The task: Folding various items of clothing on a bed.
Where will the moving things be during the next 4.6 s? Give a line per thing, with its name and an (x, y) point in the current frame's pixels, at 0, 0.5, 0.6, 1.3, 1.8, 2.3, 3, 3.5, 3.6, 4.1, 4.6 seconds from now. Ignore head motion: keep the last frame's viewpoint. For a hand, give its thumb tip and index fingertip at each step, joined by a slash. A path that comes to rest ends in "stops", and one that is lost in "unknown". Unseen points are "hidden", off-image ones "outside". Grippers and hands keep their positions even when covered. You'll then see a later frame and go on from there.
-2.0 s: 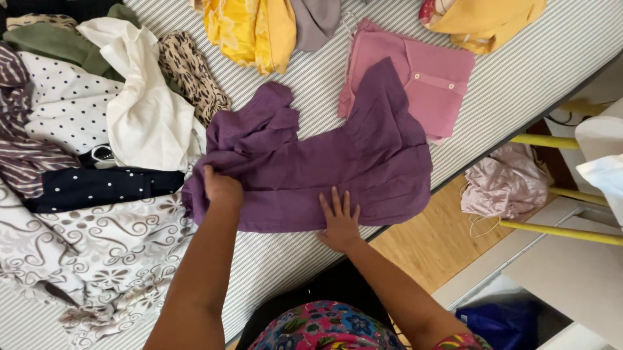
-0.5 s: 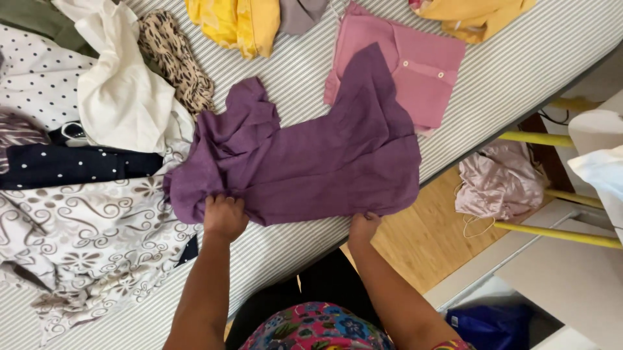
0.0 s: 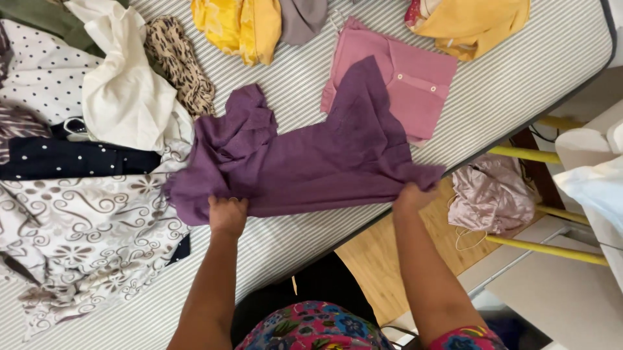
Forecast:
purple blouse: (300, 167) (313, 186) (312, 188) (318, 190) (323, 190) (322, 188) (323, 194) (327, 192) (333, 186) (322, 185) (325, 176)
left hand: (240, 208)/(242, 207) (259, 237)/(269, 216) (262, 243)/(274, 222) (246, 245)/(204, 232) (241, 267)/(240, 250) (262, 238)/(252, 229) (255, 268)/(263, 262) (253, 265)/(257, 259) (250, 268)/(254, 261) (244, 267)/(244, 258) (242, 265)/(241, 256)
right hand: (423, 178)/(439, 173) (376, 193)/(411, 188) (329, 206)/(344, 179) (244, 231)/(249, 206) (256, 220)/(255, 212) (263, 212)/(263, 207) (272, 208)/(273, 199) (314, 175)/(309, 173) (314, 183)/(315, 183) (301, 182)/(317, 165) (294, 150)/(304, 144)

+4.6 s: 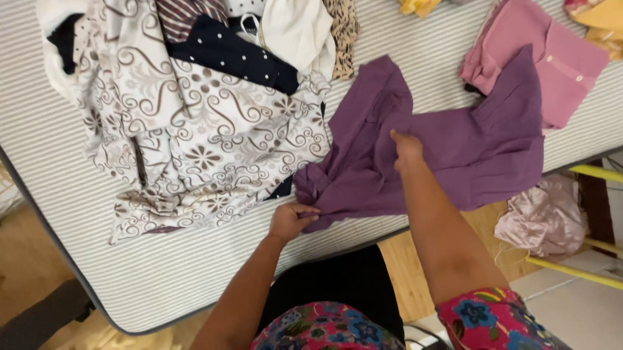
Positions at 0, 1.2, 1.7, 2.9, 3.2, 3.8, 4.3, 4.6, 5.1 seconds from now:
purple blouse: (424, 161) (406, 179) (400, 178) (382, 182) (371, 187) (396, 194) (400, 191) (398, 194) (404, 180)
left hand: (315, 220)/(316, 211) (281, 222)/(282, 211) (284, 223)/(286, 214) (271, 206)/(280, 216) (264, 216)/(258, 211) (371, 201)/(361, 172) (396, 173)/(399, 142) (361, 159)/(359, 157) (306, 120)/(296, 125)
right hand: (393, 130)/(398, 129) (476, 172)/(482, 161) (449, 192)/(443, 190) (432, 210)/(430, 213) (422, 219)/(424, 218) (416, 203)/(421, 182) (458, 158)/(443, 144) (518, 149)/(511, 152) (566, 135)/(551, 134)

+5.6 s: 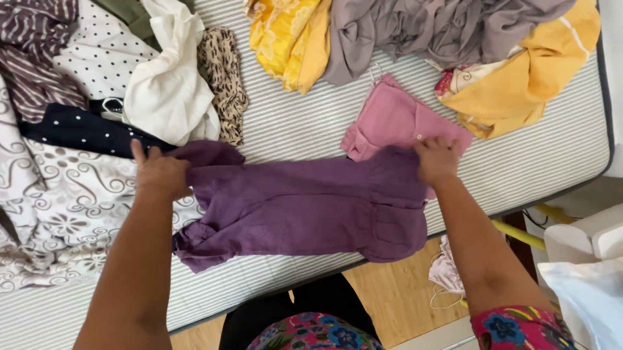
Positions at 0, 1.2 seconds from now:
purple blouse: (300, 206) (320, 218)
left hand: (189, 188)/(183, 172) (186, 246)/(191, 236)
right hand: (425, 161)/(418, 147) (439, 224)/(437, 203)

